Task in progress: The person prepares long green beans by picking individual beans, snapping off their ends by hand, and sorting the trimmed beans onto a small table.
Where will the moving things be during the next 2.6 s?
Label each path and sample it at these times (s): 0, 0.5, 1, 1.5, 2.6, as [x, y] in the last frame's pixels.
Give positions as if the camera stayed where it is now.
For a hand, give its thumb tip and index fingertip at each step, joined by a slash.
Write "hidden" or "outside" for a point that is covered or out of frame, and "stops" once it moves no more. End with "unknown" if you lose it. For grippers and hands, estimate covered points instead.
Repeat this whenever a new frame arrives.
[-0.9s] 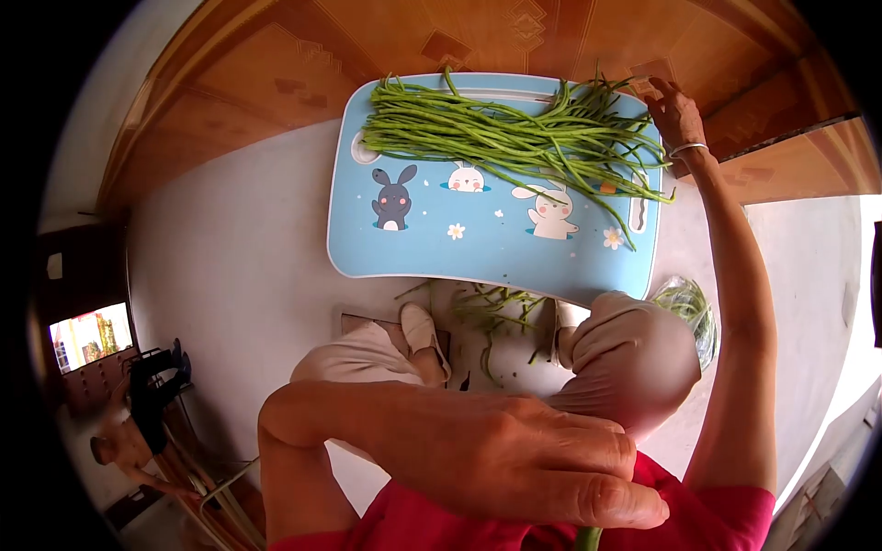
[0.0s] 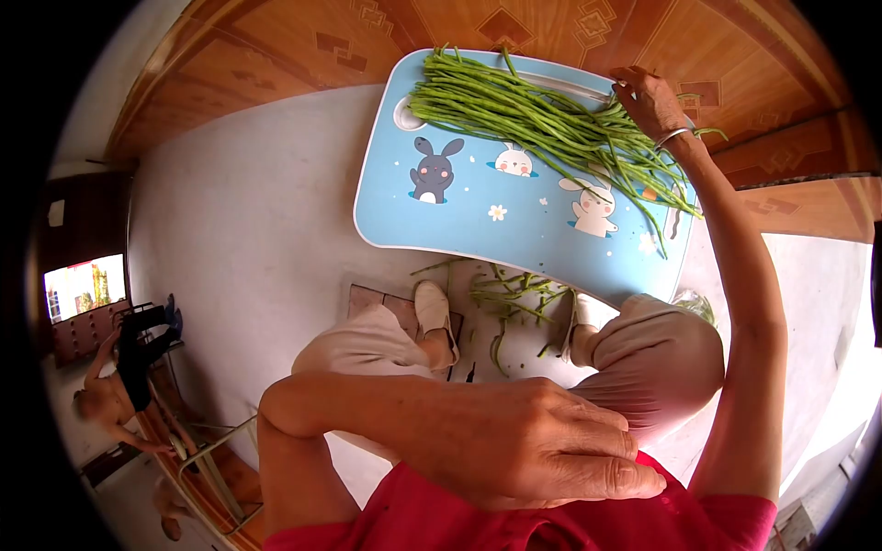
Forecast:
long green bean: [537, 87] [523, 82] [519, 78] [509, 69] [645, 20]
left hand: [584, 493]/[656, 474] [548, 481]/[599, 468] [526, 474]/[566, 465] [485, 169]/[483, 100] [490, 124]/[514, 93]
right hand: [617, 87]/[610, 75] [503, 70]/[502, 69] [505, 64]/[506, 63] [499, 64]/[501, 58] unknown

